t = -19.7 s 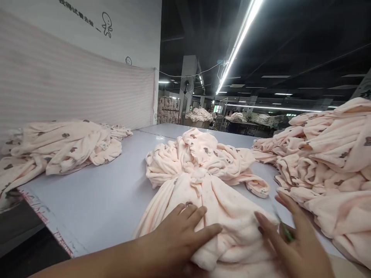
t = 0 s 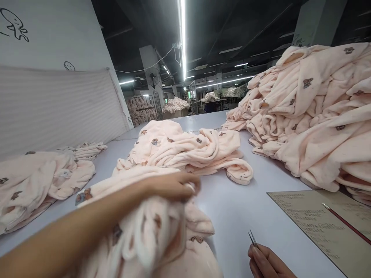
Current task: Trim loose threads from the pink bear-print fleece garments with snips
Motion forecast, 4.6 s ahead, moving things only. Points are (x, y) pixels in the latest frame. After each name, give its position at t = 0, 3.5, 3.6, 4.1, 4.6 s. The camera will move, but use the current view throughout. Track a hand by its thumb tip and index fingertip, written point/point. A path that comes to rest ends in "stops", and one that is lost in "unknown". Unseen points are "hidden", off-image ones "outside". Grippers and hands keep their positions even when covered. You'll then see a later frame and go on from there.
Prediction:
pink bear-print fleece garment: (151, 228) (127, 222) (129, 230) (133, 225) (124, 225)
left hand: (186, 195)/(192, 200) (152, 167)/(142, 173) (165, 225)/(162, 215) (162, 234)/(157, 229) (129, 184)/(132, 190)

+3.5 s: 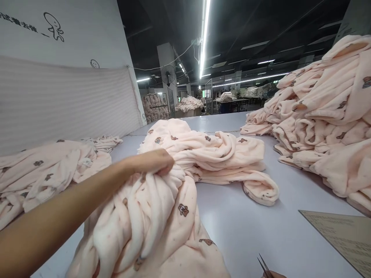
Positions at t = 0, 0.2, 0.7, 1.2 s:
left hand: (174, 169)/(163, 174) (184, 232)/(179, 219) (176, 239)/(173, 232) (148, 183)/(150, 189)

